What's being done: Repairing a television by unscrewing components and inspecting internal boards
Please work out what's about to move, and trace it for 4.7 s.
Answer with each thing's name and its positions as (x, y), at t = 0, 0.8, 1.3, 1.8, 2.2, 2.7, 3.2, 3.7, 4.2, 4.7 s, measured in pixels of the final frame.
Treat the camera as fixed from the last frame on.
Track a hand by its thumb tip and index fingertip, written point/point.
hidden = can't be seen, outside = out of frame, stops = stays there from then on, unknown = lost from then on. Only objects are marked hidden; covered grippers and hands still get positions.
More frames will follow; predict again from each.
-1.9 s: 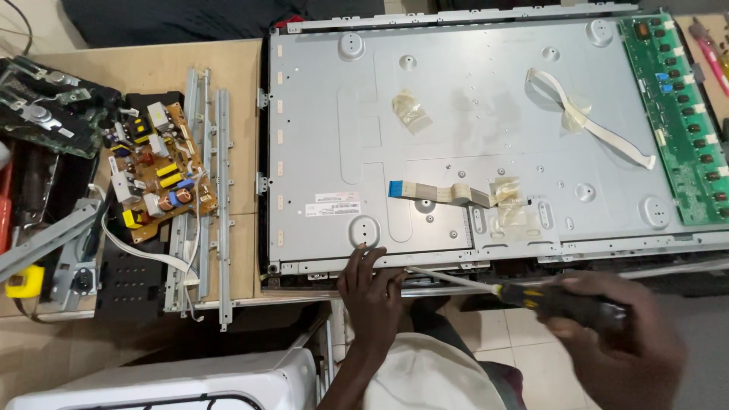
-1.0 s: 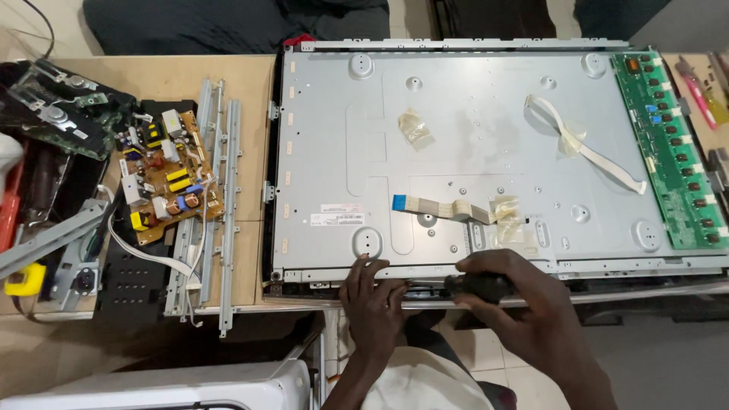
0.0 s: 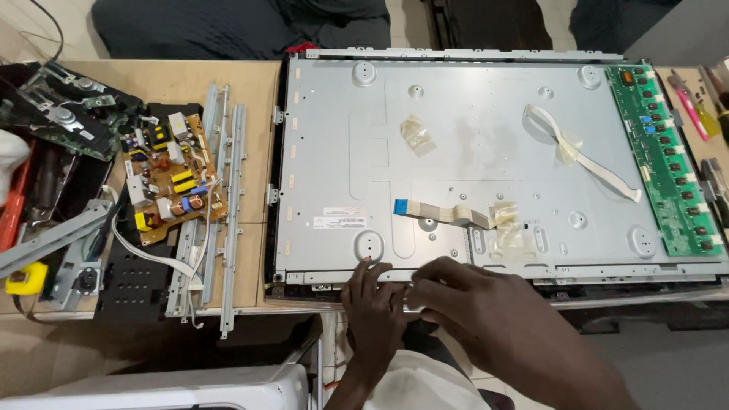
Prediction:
left hand: (398, 289)/(401, 290) (418, 308)/(441, 268) (416, 305)/(430, 273) (427, 292)/(420, 262) (413, 289)/(419, 278) (443, 305)/(428, 262) (425, 295)/(410, 266) (426, 278)/(427, 255) (432, 284)/(433, 267) (423, 290)/(437, 271)
right hand: (419, 318)/(404, 298) (434, 311)/(412, 293) (437, 303)/(416, 269) (463, 288)/(430, 275) (469, 291)/(431, 277) (425, 288)/(444, 262) (467, 283)/(441, 269) (462, 291)/(445, 283) (479, 279)/(436, 271) (447, 293)/(455, 267)

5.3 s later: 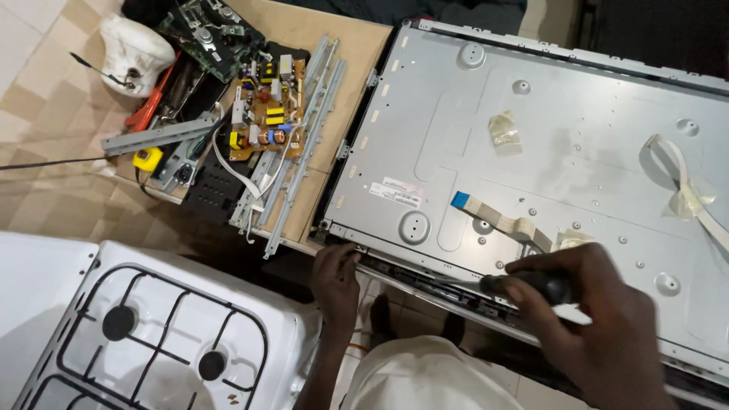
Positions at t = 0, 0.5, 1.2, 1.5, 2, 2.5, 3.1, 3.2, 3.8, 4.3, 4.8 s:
black and yellow handled screwdriver: (497, 285) (435, 266) (369, 239) (367, 231) (337, 230) (340, 216) hidden hidden hidden hidden hidden
left hand: (352, 254)/(353, 247) (354, 251)/(354, 247) (354, 249)/(353, 245) (352, 251)/(352, 244) (347, 253)/(350, 245) (344, 247)/(343, 228) (340, 233)/(346, 228) (338, 236)/(349, 220) (349, 241)/(354, 237) (343, 251)/(348, 248) (339, 254)/(339, 256)
right hand: (511, 286)/(529, 267) (456, 273)/(465, 247) (367, 245)/(382, 227) (348, 238)/(381, 226) (324, 249)/(323, 224) (292, 238)/(352, 207) (294, 239)/(342, 208) (316, 240)/(326, 216) (321, 245)/(338, 226) (335, 235)/(319, 233) (295, 230)/(334, 200)

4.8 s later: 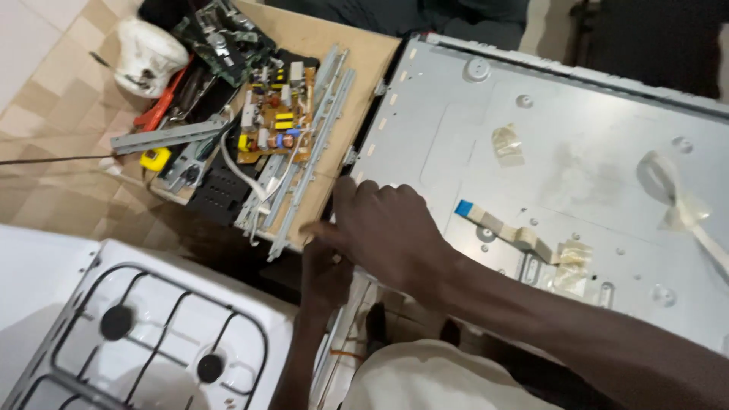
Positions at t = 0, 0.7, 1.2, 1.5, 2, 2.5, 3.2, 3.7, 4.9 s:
left hand: (347, 260)/(347, 262) (341, 264)/(341, 270) (348, 259)/(352, 266) (370, 256)/(373, 261) (410, 256)/(409, 260) (387, 265)/(385, 268) (347, 272)/(346, 276) (343, 267)/(339, 256) (361, 269)/(354, 255)
right hand: (311, 233)/(350, 206) (304, 238)/(349, 216) (330, 252)/(344, 225) (356, 256)/(329, 234) (334, 238)/(349, 226) (322, 264)/(330, 236) (342, 259)/(338, 256) (360, 262)/(351, 254) (348, 254)/(365, 242)

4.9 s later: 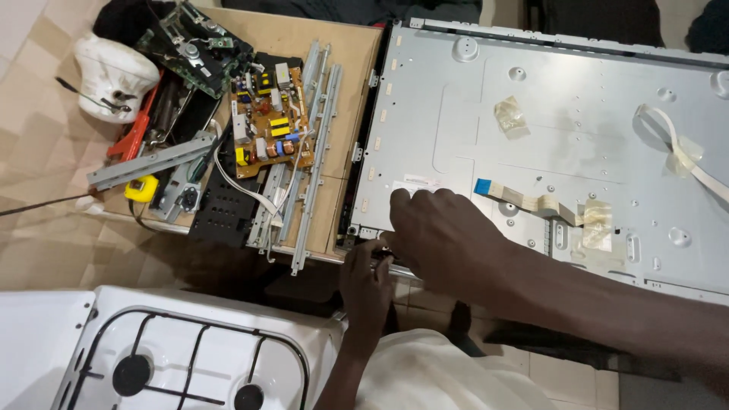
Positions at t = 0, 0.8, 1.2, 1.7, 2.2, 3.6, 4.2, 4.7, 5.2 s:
black and yellow handled screwdriver: hidden (580, 256) (643, 285) outside outside (643, 347) (551, 347) (527, 345) (505, 351)
small metal screw: hidden hidden hidden hidden hidden hidden (476, 252) (451, 253) (436, 270)
left hand: (392, 257)/(384, 244) (403, 246)/(409, 233) (406, 243)/(411, 231) (526, 185)/(536, 169) (528, 177)/(544, 177) (566, 219)/(556, 220) (481, 238)/(478, 247) (450, 245)/(449, 252) (435, 263)/(434, 271)
right hand: (396, 240)/(410, 225) (635, 265)/(610, 273) (689, 316)/(659, 311) outside/(726, 382) outside (659, 360)/(620, 343) (564, 359)/(542, 349) (541, 354)/(517, 354) (508, 370)/(511, 351)

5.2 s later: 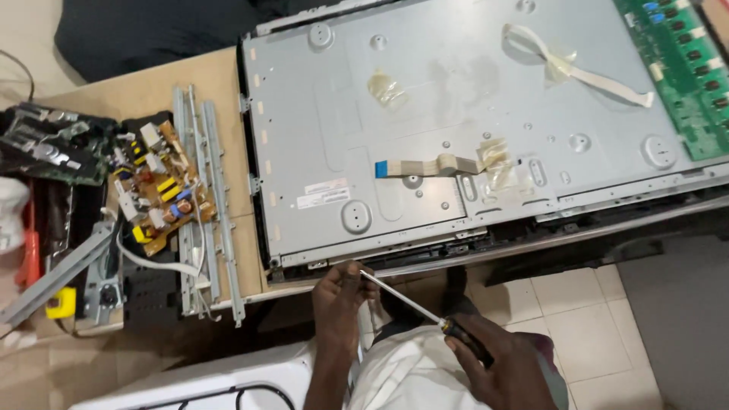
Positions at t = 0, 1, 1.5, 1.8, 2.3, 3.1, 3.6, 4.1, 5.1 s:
black and yellow handled screwdriver: (444, 325) (388, 340) (360, 350) (362, 356) (395, 344) (378, 346) (370, 343) (363, 340) (358, 340)
small metal screw: (361, 271) (336, 266) (336, 265) (342, 267) (387, 254) hidden hidden hidden hidden
left hand: (356, 267)/(361, 272) (343, 273)/(353, 267) (338, 278)/(349, 274) (345, 285)/(356, 283) (334, 275)/(335, 266) (336, 265)/(324, 246) (335, 261)/(324, 245) (331, 260)/(323, 246) (368, 303)/(346, 313)
right hand: (450, 343)/(451, 322) (388, 358)/(384, 358) (356, 372)/(349, 369) (356, 377)/(357, 380) (388, 365)/(385, 364) (375, 369)/(389, 373) (366, 366)/(367, 371) (359, 360)/(356, 368) (350, 368)/(341, 348)

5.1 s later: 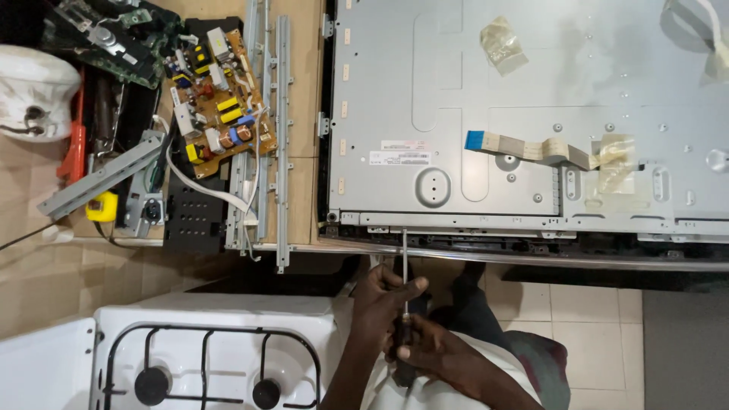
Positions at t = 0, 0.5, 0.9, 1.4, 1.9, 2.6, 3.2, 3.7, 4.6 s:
black and yellow handled screwdriver: (406, 318) (409, 323) (432, 328) (496, 328) (609, 347) (673, 349) outside outside outside
small metal screw: hidden hidden hidden hidden hidden (560, 275) (656, 269) outside outside
left hand: (422, 281)/(395, 286) (416, 290)/(405, 294) (406, 240)/(398, 236) (407, 230)/(402, 235) (448, 269)/(441, 265) (560, 280)/(547, 270) (645, 270)/(628, 260) outside/(728, 257) outside
right hand: (398, 346)/(385, 321) (406, 352)/(395, 336) (428, 353)/(422, 348) (490, 352)/(475, 346) (611, 364)/(593, 363) (688, 363)/(671, 377) outside outside outside

